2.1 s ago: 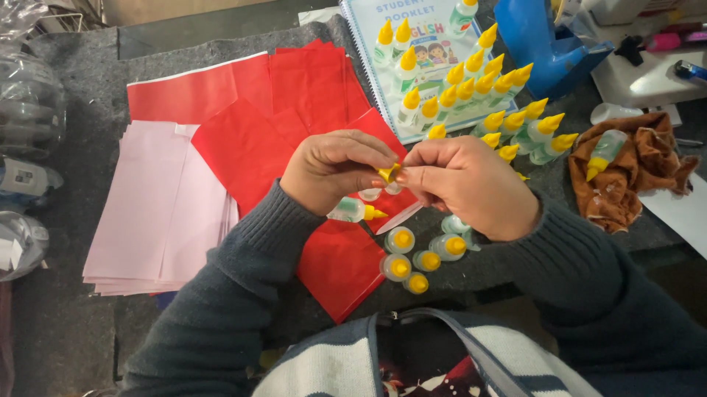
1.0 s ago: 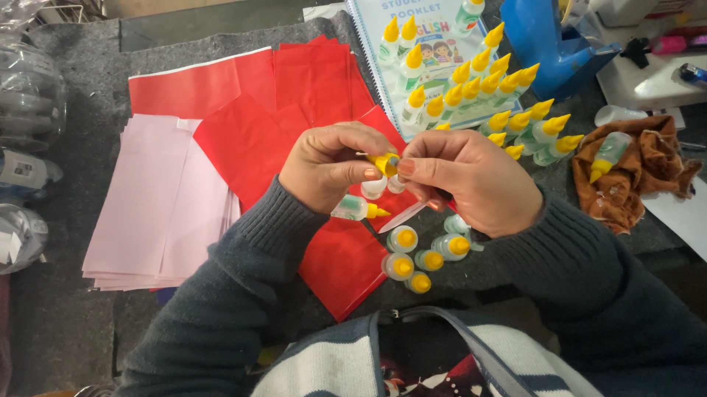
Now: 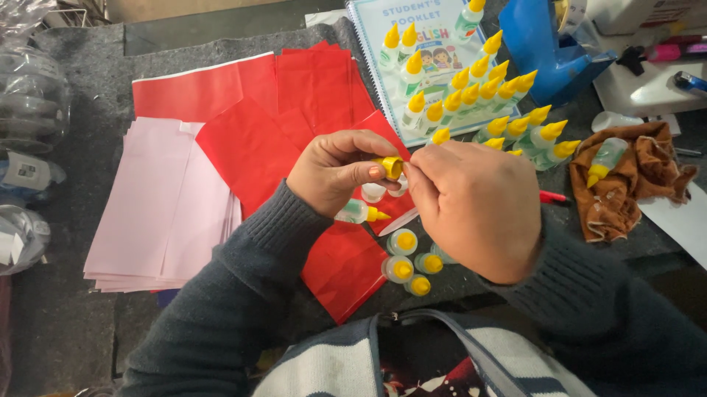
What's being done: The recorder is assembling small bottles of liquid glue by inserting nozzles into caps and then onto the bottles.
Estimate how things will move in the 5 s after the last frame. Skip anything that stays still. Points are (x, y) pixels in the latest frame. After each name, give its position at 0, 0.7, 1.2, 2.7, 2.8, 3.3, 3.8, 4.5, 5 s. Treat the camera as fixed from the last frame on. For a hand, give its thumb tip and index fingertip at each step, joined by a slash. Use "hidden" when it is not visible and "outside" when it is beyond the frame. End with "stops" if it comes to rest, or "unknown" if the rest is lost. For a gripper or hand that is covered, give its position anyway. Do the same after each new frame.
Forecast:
yellow nozzle cap: (391, 168) (381, 180) (388, 171) (393, 174) (394, 176) (381, 167) (378, 163) (377, 159) (372, 176)
thin red-handled craft knife: (547, 196) (534, 164) (543, 178) hidden hidden hidden hidden outside outside
left hand: (376, 169)/(388, 153) (366, 158)/(383, 170) (374, 151)/(387, 163) (382, 172)/(393, 164) (382, 173)/(392, 164) (364, 162)/(377, 156) (361, 153)/(373, 148) (359, 150)/(369, 143) (354, 168)/(365, 159)
right hand: (408, 171)/(421, 176) (413, 194)/(403, 186) (409, 176)/(423, 181) (404, 175)/(405, 183) (406, 177)/(409, 182) (441, 196)/(451, 201) (459, 178)/(460, 164) (642, 202)/(645, 202) (613, 216)/(633, 226)

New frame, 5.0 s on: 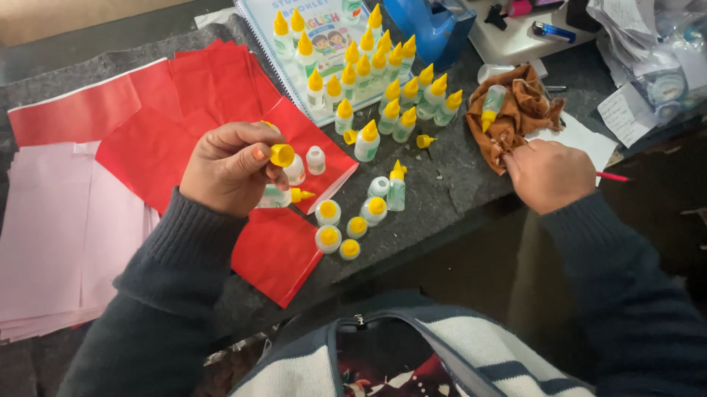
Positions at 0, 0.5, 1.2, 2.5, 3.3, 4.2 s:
yellow nozzle cap: (281, 156) (278, 165) (297, 153) (291, 153) (294, 146) (288, 139)
thin red-handled craft knife: (605, 175) (633, 162) hidden hidden hidden (360, 115)
left hand: (261, 150)/(270, 140) (253, 161)/(266, 153) (276, 149)/(286, 142) (268, 142)/(282, 137) (271, 140)/(284, 134) (264, 134)/(277, 128)
right hand: (505, 160)/(522, 166) (503, 169)/(547, 163) (438, 126)/(439, 133) (341, 126)/(333, 139) (350, 129)/(344, 128) (350, 125)/(327, 110)

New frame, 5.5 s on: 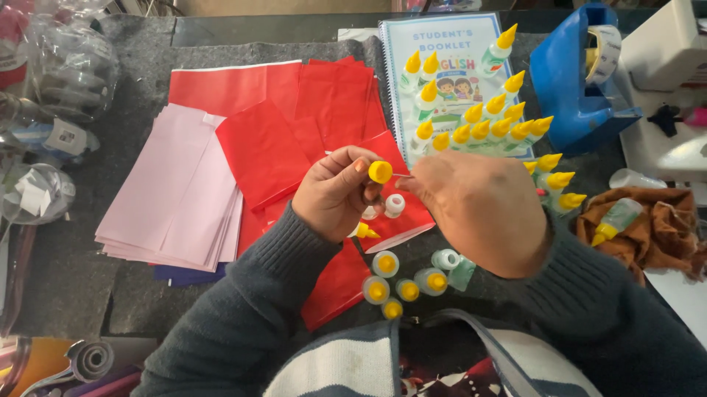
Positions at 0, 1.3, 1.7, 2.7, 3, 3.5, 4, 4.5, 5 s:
yellow nozzle cap: (380, 172) (386, 178) (385, 189) (392, 185) (391, 187) (391, 190) (389, 189) (390, 187) (395, 198)
thin red-handled craft knife: (407, 176) (527, 186) (528, 179) (542, 191) (546, 188) (546, 186) (543, 189) (545, 192) (537, 182)
left hand: (359, 161)/(371, 161) (369, 169)/(381, 167) (372, 171)/(382, 177) (377, 180)/(387, 175) (373, 179)/(385, 177) (376, 174)/(383, 181) (374, 169)/(380, 180) (374, 169)/(380, 180) (383, 178)/(388, 188)
right hand: (407, 188)/(427, 180) (402, 192)/(420, 193) (399, 207)/(417, 203) (409, 195)/(430, 199) (413, 200)/(433, 204) (413, 199)/(434, 204) (411, 202)/(433, 204) (409, 201)/(430, 203) (411, 207)/(427, 204)

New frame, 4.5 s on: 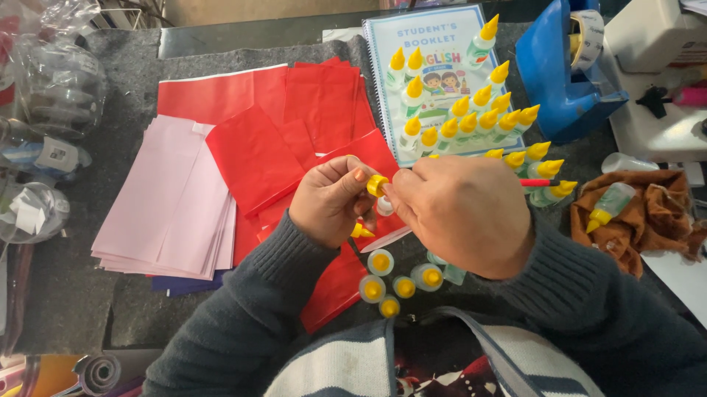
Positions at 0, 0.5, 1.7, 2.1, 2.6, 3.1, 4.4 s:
yellow nozzle cap: (377, 185) (383, 195) (381, 202) (373, 189) (376, 185) (375, 191) (380, 195)
thin red-handled craft knife: (528, 183) (521, 173) (497, 150) (510, 168) (523, 199) (521, 191) (521, 174)
left hand: (359, 168)/(367, 178) (369, 177)/(375, 186) (367, 177)/(377, 190) (357, 163)/(367, 178) (359, 164)/(368, 178) (358, 164)/(366, 179) (367, 172)/(370, 193)
right hand: (394, 199)/(415, 200) (397, 204)/(412, 201) (405, 218)/(436, 215) (393, 204)/(405, 194) (398, 200)/(411, 201) (389, 207)/(411, 207) (393, 208)/(413, 205)

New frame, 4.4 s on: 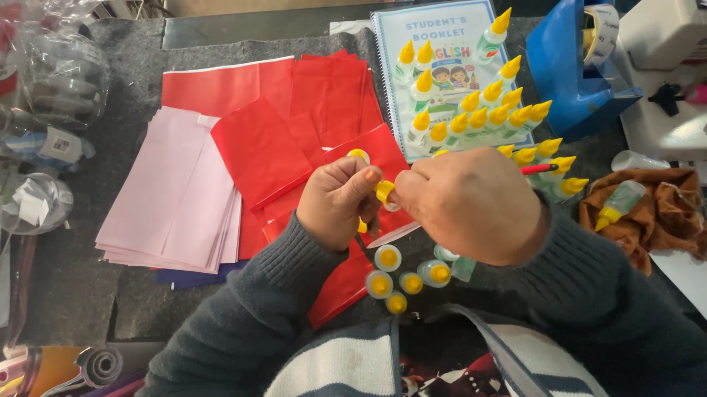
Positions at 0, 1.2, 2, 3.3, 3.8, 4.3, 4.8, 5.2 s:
yellow nozzle cap: (384, 191) (393, 195) (395, 206) (392, 191) (396, 199) (399, 211) stops
thin red-handled craft knife: (529, 170) hidden hidden (535, 168) (519, 161) (501, 157) (495, 144) (488, 143)
left hand: (371, 167)/(373, 189) (382, 198)/(388, 184) (378, 188)/(387, 207) (378, 177)/(386, 190) (386, 188)/(388, 202) (392, 192)/(389, 210) (395, 192)/(391, 213) (387, 183)/(393, 206)
right hand: (398, 203)/(418, 201) (403, 198)/(413, 199) (413, 216)/(437, 215) (417, 201)/(420, 197) (411, 205)/(428, 199) (409, 223)/(430, 214) (414, 219)/(440, 213) (414, 221)/(443, 215)

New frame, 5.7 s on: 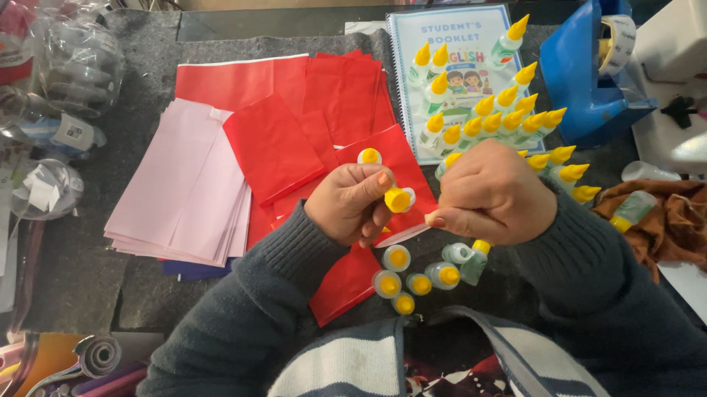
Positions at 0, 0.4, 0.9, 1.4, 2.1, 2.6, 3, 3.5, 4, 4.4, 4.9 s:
yellow nozzle cap: (397, 200) (397, 200) (389, 191) (387, 190) (391, 189) (404, 185) (415, 196) (418, 209) (425, 204) (409, 195) (403, 212)
thin red-handled craft knife: (498, 163) (493, 177) (485, 194) (499, 193) (542, 205) (616, 212) (649, 215) hidden hidden hidden (521, 154)
left hand: (383, 171)/(388, 196) (383, 172)/(388, 195) (375, 162)/(385, 192) (374, 161)/(384, 193) (377, 163)/(382, 190) (388, 185)/(395, 176) (402, 201)/(405, 188) (408, 217)/(404, 204) (406, 212)/(406, 163) (396, 199)/(414, 183) (407, 222)/(407, 219)
right hand: (432, 226)/(464, 221) (441, 238)/(444, 201) (461, 196)/(446, 191) (469, 190)/(460, 184) (482, 204)/(488, 193) (651, 209)/(666, 214) (636, 220)/(668, 240) (608, 193)/(627, 193) (428, 224)/(411, 187) (415, 213)/(394, 170) (418, 238)/(432, 221)

